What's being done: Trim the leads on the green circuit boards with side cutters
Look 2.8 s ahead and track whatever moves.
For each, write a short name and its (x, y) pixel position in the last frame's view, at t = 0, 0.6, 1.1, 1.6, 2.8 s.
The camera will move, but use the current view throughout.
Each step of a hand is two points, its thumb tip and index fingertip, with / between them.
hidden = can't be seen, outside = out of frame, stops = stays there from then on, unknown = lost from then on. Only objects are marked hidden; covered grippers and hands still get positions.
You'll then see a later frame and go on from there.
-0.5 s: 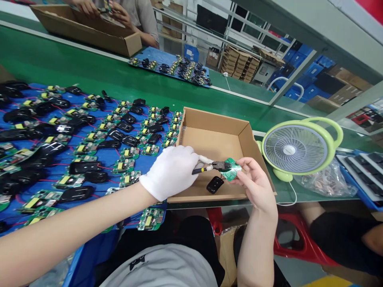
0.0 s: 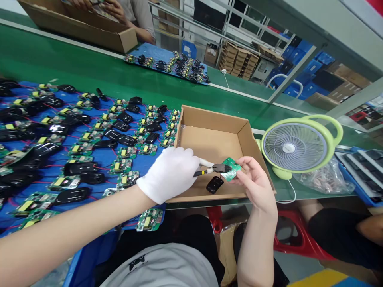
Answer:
left hand: (193, 163)/(189, 170) (196, 162)/(188, 169) (192, 162)/(189, 165) (194, 161)/(194, 162) (198, 164)/(196, 163)
right hand: (235, 170)/(237, 164) (234, 170)/(235, 165) (235, 170)/(237, 162) (233, 172)/(235, 153) (232, 174)/(235, 157)

